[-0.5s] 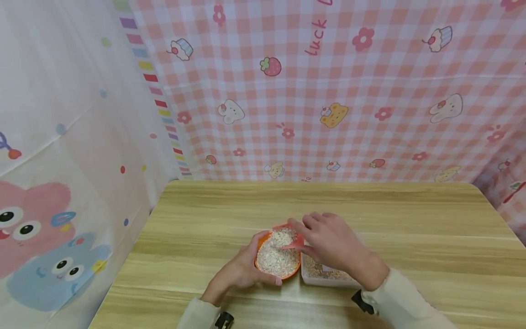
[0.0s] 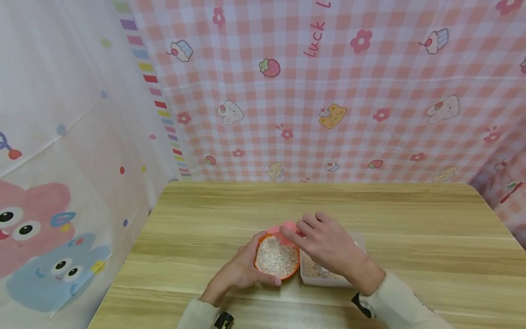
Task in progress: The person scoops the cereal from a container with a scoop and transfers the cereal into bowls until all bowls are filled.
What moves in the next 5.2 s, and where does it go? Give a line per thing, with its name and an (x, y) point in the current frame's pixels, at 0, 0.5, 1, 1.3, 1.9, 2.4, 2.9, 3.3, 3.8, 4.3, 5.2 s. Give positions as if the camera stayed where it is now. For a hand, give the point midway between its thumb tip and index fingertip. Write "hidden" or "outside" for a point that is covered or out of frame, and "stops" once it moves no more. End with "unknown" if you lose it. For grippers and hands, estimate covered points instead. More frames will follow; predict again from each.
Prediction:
pink plastic scoop: (284, 234) (315, 233) (335, 245) (340, 252) (328, 262) (323, 257) (318, 252) (318, 252) (319, 252) (322, 248) (326, 246)
left hand: (273, 250) (272, 246) (282, 240) (298, 249) (306, 251) (305, 250) (305, 252) (305, 252) (304, 252) (289, 240) (266, 243)
right hand: (292, 227) (316, 231) (335, 243) (338, 248) (326, 264) (322, 262) (319, 251) (319, 248) (322, 247) (328, 244) (331, 242)

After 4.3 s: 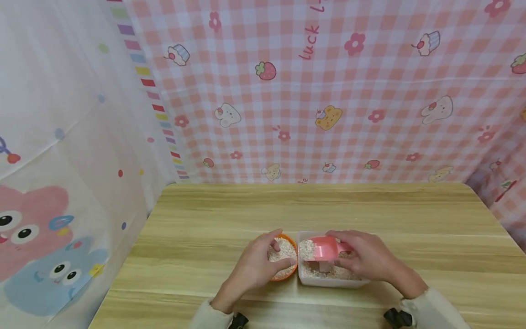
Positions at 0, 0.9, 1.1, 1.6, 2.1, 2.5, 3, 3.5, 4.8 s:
pink plastic scoop: (320, 249) (323, 246) (323, 245) (316, 243) (307, 244) (303, 247) (299, 248) (297, 249) (319, 241)
left hand: (287, 241) (264, 243) (265, 248) (268, 251) stops
right hand: (325, 244) (329, 242) (329, 241) (321, 239) (309, 241) (303, 243) (299, 245) (297, 246) (322, 239)

